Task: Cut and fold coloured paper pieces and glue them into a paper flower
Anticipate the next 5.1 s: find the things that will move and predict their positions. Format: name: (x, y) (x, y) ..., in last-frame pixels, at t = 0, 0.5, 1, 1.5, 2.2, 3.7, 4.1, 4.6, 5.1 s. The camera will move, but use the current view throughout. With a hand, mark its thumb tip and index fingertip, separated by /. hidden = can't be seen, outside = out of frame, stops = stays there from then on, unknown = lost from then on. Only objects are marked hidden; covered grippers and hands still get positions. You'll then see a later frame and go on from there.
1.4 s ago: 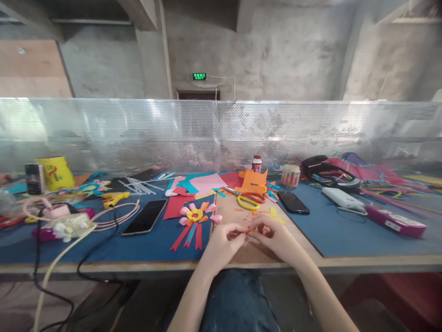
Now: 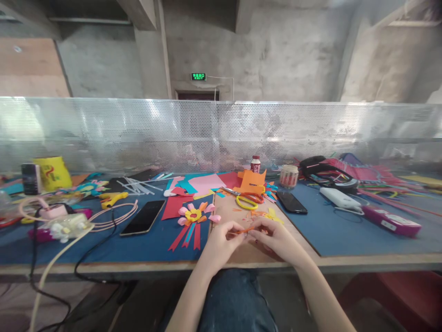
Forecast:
right hand: (251, 230)/(251, 235) (251, 232)/(251, 236) (253, 231)/(251, 235) (252, 229)/(254, 242) (254, 229)/(250, 235) (253, 245)/(244, 239) (252, 243)/(246, 237) (251, 242)/(247, 242) (251, 236)/(247, 235)

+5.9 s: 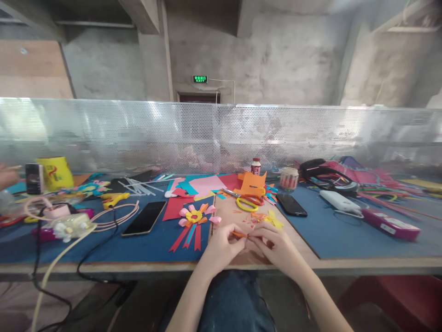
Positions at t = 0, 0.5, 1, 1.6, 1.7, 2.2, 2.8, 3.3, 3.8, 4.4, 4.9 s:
right hand: (254, 237)/(248, 240) (255, 237)/(250, 241) (253, 240)/(248, 240) (254, 239)/(251, 241) stops

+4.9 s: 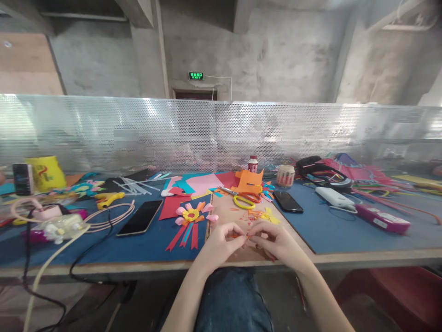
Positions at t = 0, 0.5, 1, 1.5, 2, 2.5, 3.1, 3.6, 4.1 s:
small orange paper strip: (243, 236) (246, 237) (247, 238) (248, 237) (247, 237) (247, 237) (244, 228) (238, 228) (240, 226)
left hand: (246, 237)/(246, 242) (244, 236)/(245, 241) (245, 237)/(245, 241) (245, 236)/(245, 240) (245, 237)/(246, 240) (245, 238)/(246, 243) (243, 231)/(245, 236) (237, 225)/(237, 228) (239, 228)/(242, 230)
right hand: (252, 238)/(251, 240) (252, 236)/(249, 238) (250, 238)/(250, 240) (250, 238)/(252, 240) (251, 236)/(253, 241) (251, 237)/(254, 241) (247, 226)/(245, 231) (243, 226)/(238, 224) (245, 233)/(241, 230)

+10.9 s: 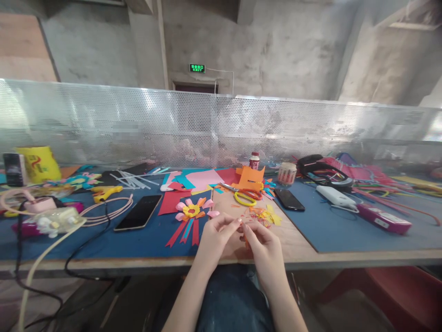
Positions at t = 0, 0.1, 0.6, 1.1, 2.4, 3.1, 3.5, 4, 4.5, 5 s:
right hand: (245, 226)/(238, 229) (245, 227)/(237, 228) (243, 230)/(238, 236) (245, 229)/(241, 228) (251, 235)/(246, 229) (252, 234)/(249, 228) (251, 233)/(250, 227) (253, 232)/(250, 230) (253, 233)/(250, 229) (247, 232)/(247, 224)

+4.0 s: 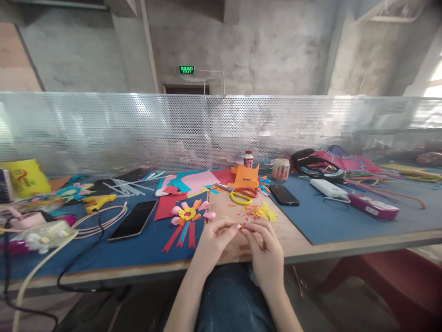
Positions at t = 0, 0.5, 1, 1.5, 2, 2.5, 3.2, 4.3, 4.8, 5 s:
small orange paper strip: (241, 227) (241, 227) (240, 224) (237, 222) (236, 221) (236, 222) (238, 225) (239, 231) (236, 221) (234, 218)
left hand: (238, 226)/(241, 232) (239, 226)/(241, 230) (236, 221)/(237, 226) (232, 221)/(236, 224) (232, 219)/(235, 227) (231, 220)/(232, 225) (236, 223)/(236, 230) (242, 225)/(239, 236) (237, 221)/(238, 229) (232, 217)/(234, 222)
right hand: (247, 230)/(245, 229) (247, 232)/(244, 228) (242, 231)/(241, 223) (238, 225)/(235, 227) (239, 224)/(237, 230) (240, 225)/(237, 229) (241, 225)/(239, 230) (241, 224)/(242, 230) (240, 213)/(234, 219) (240, 214)/(234, 217)

